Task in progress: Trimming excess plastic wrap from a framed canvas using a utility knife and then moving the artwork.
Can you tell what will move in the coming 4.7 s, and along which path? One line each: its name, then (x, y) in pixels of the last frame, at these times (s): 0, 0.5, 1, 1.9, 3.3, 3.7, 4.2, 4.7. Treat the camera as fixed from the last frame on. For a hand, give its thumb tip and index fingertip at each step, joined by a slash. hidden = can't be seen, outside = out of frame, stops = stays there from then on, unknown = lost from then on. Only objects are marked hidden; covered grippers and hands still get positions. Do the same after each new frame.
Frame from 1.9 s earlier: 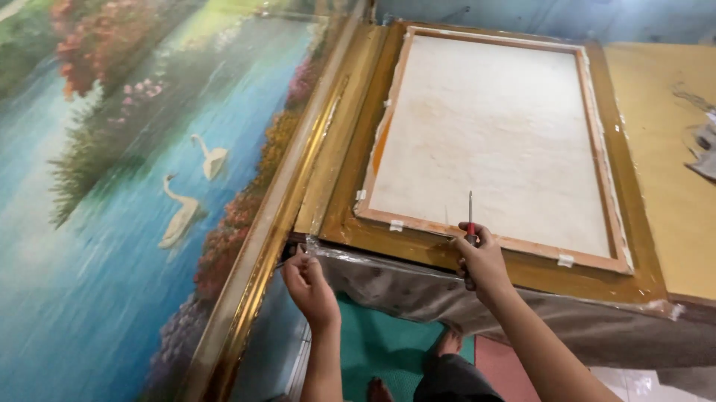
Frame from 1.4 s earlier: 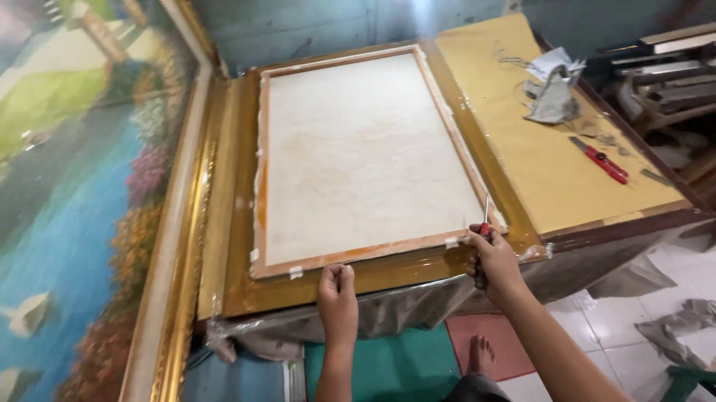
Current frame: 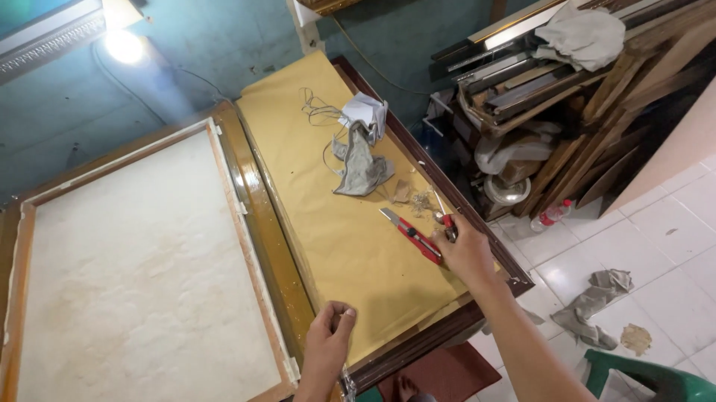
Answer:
screwdriver with red and gray handle: (450, 226) (371, 280) (378, 276) stops
plastic-wrapped framed canvas painting: (134, 285) (134, 285) (134, 285) (134, 285) (130, 298) (134, 293) (116, 292) (110, 286)
left hand: (350, 306)/(355, 320) (247, 360)/(293, 361) outside outside outside outside outside outside
right hand: (433, 231)/(447, 219) (361, 293)/(367, 272) (320, 338)/(322, 318) outside (346, 385)/(356, 379) (342, 381)/(360, 374) (313, 383)/(320, 370) (314, 375)/(320, 356)

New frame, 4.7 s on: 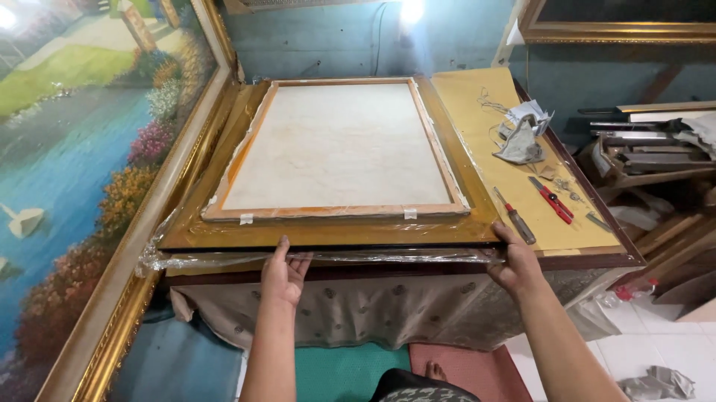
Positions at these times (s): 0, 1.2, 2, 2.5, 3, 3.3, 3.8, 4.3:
plastic-wrapped framed canvas painting: (341, 140) (343, 118) (346, 110) (346, 89) (355, 26) (350, 5) outside outside
left hand: (284, 237)/(287, 242) (273, 180)/(272, 183) (331, 201)/(333, 223) (473, 96)/(420, 78) outside outside outside outside
right hand: (495, 222)/(494, 219) (537, 165)/(532, 174) (582, 140)/(573, 126) (635, 54)/(606, 63) (527, 30)/outside outside outside outside

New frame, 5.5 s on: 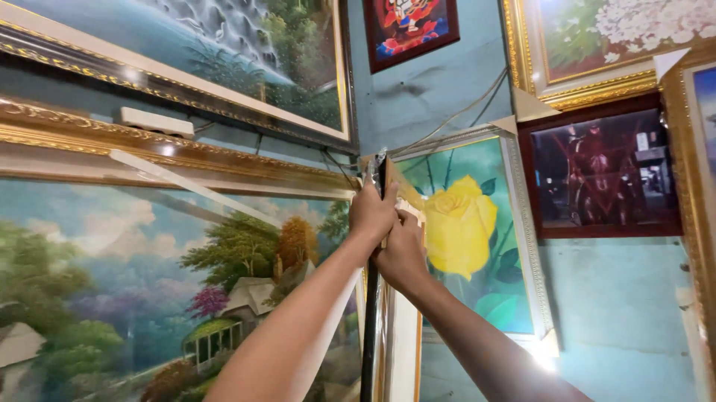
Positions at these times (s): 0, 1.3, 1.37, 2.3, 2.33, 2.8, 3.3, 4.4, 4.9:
plastic-wrapped framed canvas painting: (383, 329) (352, 338) (358, 337) (411, 335) (412, 335) (458, 352) (464, 357) outside outside
left hand: (399, 187)/(382, 191) (222, 212)/(224, 204) (227, 213)/(229, 206) (264, 212)/(260, 218) (266, 212)/(260, 219) (316, 210)/(317, 220) (321, 308)/(322, 319) outside outside
right hand: (374, 246)/(384, 212) (436, 199)/(454, 188) (449, 194)/(472, 184) (601, 163)/(603, 194) (602, 164)/(609, 189) (672, 193)/(688, 187) (706, 313)/(710, 323) outside outside

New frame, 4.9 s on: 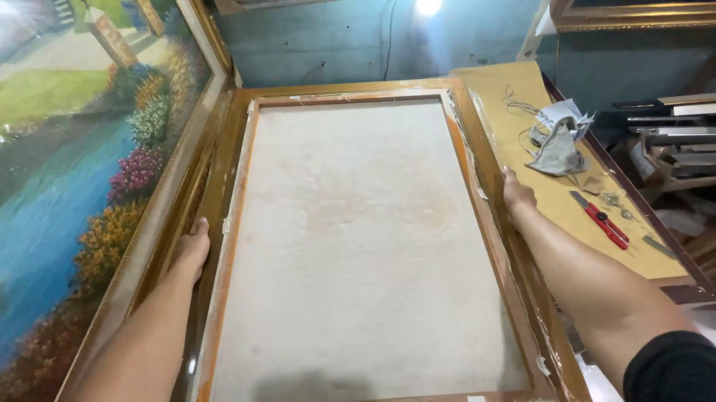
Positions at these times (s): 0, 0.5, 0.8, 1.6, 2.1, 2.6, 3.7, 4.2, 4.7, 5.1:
plastic-wrapped framed canvas painting: (358, 229) (353, 208) (355, 186) (358, 183) (356, 191) (356, 191) (356, 191) (356, 191) (354, 183) (351, 167)
left hand: (208, 220)/(200, 242) (234, 206)/(220, 214) (249, 187)/(211, 176) (270, 281)/(250, 260) (261, 280)/(247, 264) (258, 283)/(245, 264) (257, 282)/(243, 264) (262, 279)/(247, 262) (240, 280)/(229, 256) (247, 258)/(242, 239)
right hand: (500, 167)/(514, 193) (487, 147)/(485, 161) (480, 104)/(473, 110) (457, 254)/(475, 226) (461, 258)/(476, 229) (462, 255)/(476, 227) (460, 254)/(476, 226) (469, 251)/(476, 226) (473, 245)/(472, 231) (467, 222)/(466, 208)

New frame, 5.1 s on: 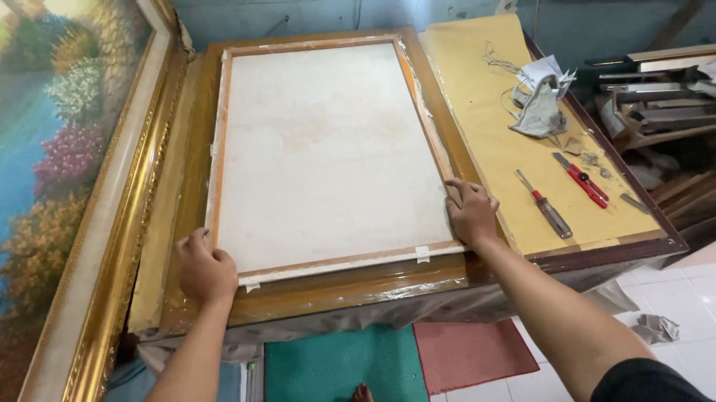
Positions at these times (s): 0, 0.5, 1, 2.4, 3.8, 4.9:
screwdriver with red and gray handle: (544, 204) (544, 204) (539, 206) (521, 255) (536, 263) (529, 264)
left hand: (217, 255)/(209, 235) (214, 249)/(208, 232) (416, 240)/(408, 212) (487, 278)/(461, 230) (490, 272)/(459, 231) (486, 271)/(462, 237)
right hand: (449, 198)/(448, 183) (448, 204)/(451, 184) (536, 229)/(537, 210) (537, 271)/(526, 247) (560, 271)/(547, 265) (555, 271)/(540, 261)

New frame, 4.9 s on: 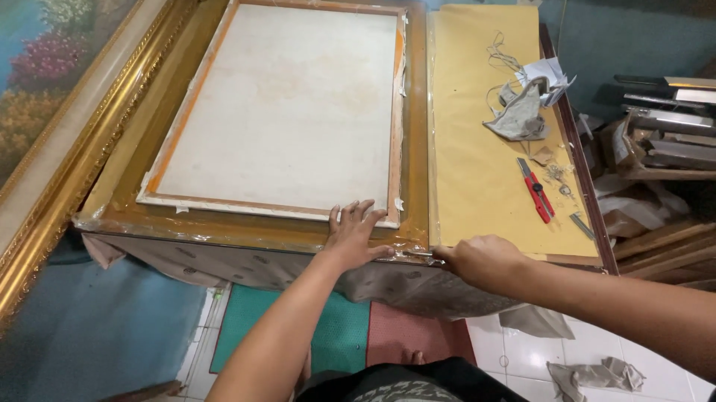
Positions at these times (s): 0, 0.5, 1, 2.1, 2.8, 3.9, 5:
screwdriver with red and gray handle: (440, 257) (440, 252) (441, 253) (437, 254) (443, 259) (428, 212) (430, 211)
left hand: (393, 252)/(384, 217) (393, 252)/(384, 216) (392, 252)/(384, 217) (390, 255)/(382, 218) (391, 253)/(384, 218) (394, 252)/(389, 210) (402, 253)/(398, 247)
right hand: (446, 265)/(442, 254) (446, 263)/(440, 251) (446, 265)/(444, 257) (447, 265)/(441, 256) (444, 267)/(440, 261) (412, 222)/(424, 216) (411, 218)/(426, 222)

